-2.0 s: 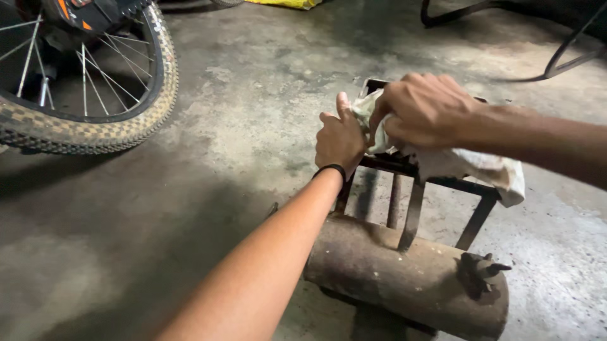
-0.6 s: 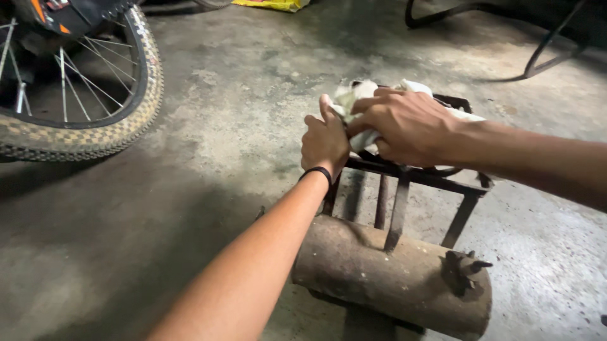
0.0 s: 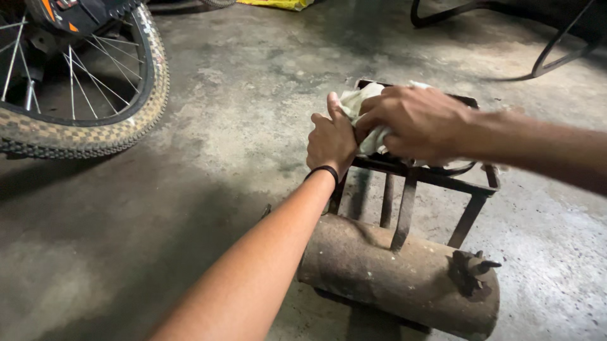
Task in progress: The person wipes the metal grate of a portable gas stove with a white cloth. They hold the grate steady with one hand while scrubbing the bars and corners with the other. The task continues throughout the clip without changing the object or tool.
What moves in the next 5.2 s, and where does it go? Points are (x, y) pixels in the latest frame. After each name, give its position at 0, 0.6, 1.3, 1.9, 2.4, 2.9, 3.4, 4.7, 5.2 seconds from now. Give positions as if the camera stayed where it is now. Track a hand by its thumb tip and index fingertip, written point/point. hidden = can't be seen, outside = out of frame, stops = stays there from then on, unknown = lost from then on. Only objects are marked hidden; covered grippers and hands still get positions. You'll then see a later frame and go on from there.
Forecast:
white cloth: (372, 116) (421, 144) (398, 118) (381, 111) (369, 102) (402, 119) (401, 122) (415, 141) (416, 145)
left hand: (332, 94)/(327, 122) (332, 94)/(325, 123) (331, 93)/(320, 118) (336, 95)/(326, 122) (338, 133)/(348, 141) (337, 122)/(348, 148) (333, 124)/(342, 143) (340, 126)/(346, 144) (338, 131)/(343, 139)
right hand: (399, 127)/(366, 136) (396, 126)/(374, 136) (399, 108)/(358, 116) (392, 123)/(344, 127) (371, 122)/(324, 118) (373, 133)/(339, 121) (383, 144)/(343, 121) (356, 125)/(340, 106) (358, 131)/(334, 112)

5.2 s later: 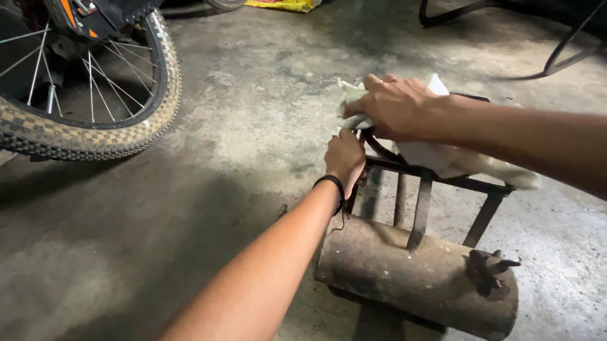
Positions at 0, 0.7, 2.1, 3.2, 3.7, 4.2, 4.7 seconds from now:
white cloth: (427, 147) (442, 151) (446, 143) (438, 143) (437, 142) (417, 102) (428, 138)
left hand: (347, 134)/(352, 142) (366, 143)/(375, 157) (368, 150)/(350, 177) (364, 157)/(350, 177) (367, 148)/(353, 179) (362, 153)/(351, 178) (349, 160)/(338, 171)
right hand: (368, 134)/(343, 115) (385, 125)/(354, 118) (400, 128)/(365, 118) (385, 137)/(351, 124) (393, 133)/(362, 123) (364, 130)/(347, 117) (387, 107)/(354, 105)

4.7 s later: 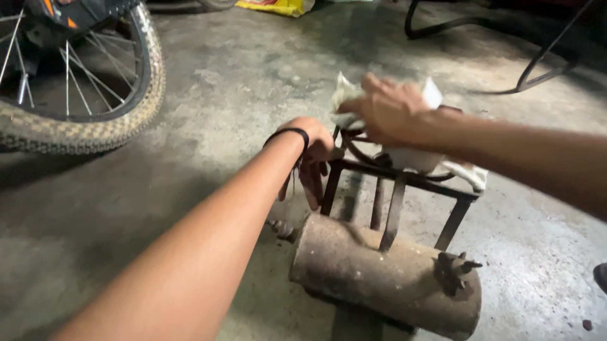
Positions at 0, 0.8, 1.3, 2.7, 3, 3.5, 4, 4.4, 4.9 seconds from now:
white cloth: (408, 147) (414, 156) (410, 143) (416, 137) (411, 142) (416, 133) (410, 130) (409, 98) (391, 93)
left hand: (332, 165)/(321, 176) (335, 157)/(328, 160) (341, 162)/(333, 172) (346, 159)/(336, 180) (349, 157)/(332, 180) (345, 158)/(327, 176) (335, 155)/(326, 151) (338, 140)/(343, 150) (350, 126)/(340, 134)
right hand: (370, 116)/(339, 111) (369, 130)/(332, 121) (360, 129)/(327, 120) (353, 136)/(333, 128) (344, 125)/(316, 110) (373, 103)/(341, 96) (366, 101)/(339, 86) (364, 103)/(344, 100) (350, 116)/(327, 107)

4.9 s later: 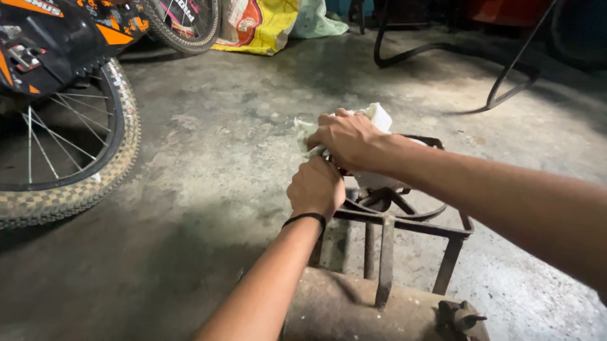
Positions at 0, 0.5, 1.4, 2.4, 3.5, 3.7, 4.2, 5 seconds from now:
white cloth: (372, 128) (372, 129) (374, 125) (372, 131) (372, 129) (380, 180) (373, 154) (378, 126)
left hand: (333, 164)/(324, 171) (334, 175)/(325, 173) (331, 161)/(327, 173) (348, 170)/(288, 185) (350, 175)/(277, 173) (349, 175)/(284, 172) (349, 179)/(282, 175) (350, 176)/(287, 175)
right hand: (332, 155)/(307, 146) (326, 157)/(308, 147) (336, 149)/(311, 146) (330, 155)/(310, 148) (336, 161)/(305, 155) (338, 171)/(307, 175) (345, 160)/(318, 170) (335, 148)/(311, 148)

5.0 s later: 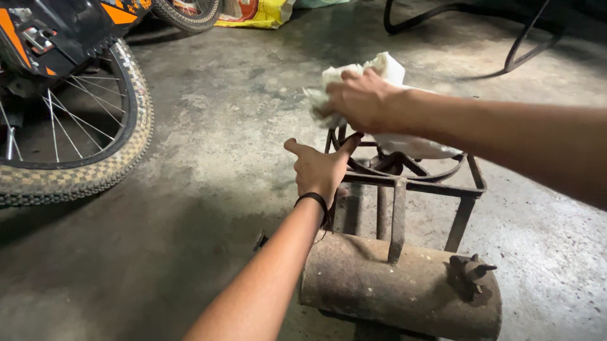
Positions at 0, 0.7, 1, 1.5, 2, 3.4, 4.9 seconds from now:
white cloth: (384, 90) (378, 120) (383, 132) (387, 132) (389, 129) (449, 112) (378, 93)
left hand: (356, 141)/(294, 144) (358, 144)/(296, 143) (355, 145)/(300, 143) (357, 142)/(303, 146) (359, 143)/(299, 147) (334, 168)/(300, 139) (319, 140)/(314, 111)
right hand: (341, 115)/(317, 116) (334, 134)/(313, 136) (331, 108)/(315, 115) (321, 119)/(318, 117) (326, 115)/(321, 115) (392, 87)/(365, 93) (344, 108)/(309, 96)

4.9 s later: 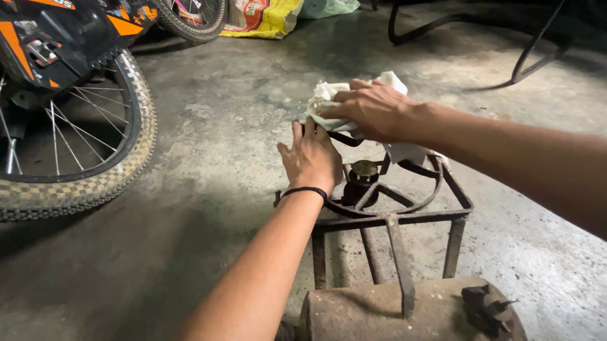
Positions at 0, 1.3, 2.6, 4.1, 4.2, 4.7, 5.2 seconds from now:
white cloth: (384, 109) (393, 129) (369, 116) (358, 130) (375, 170) stops
left hand: (323, 154)/(318, 125) (317, 144)/(300, 113) (299, 143)/(299, 126) (281, 123)/(287, 137) (278, 121)/(283, 137) (288, 132)/(287, 142) (296, 139)/(303, 156)
right hand: (349, 123)/(314, 112) (367, 134)/(353, 122) (338, 137)/(297, 113) (332, 151)/(309, 145) (325, 151)/(304, 143) (329, 140)/(305, 127) (316, 134)/(304, 118)

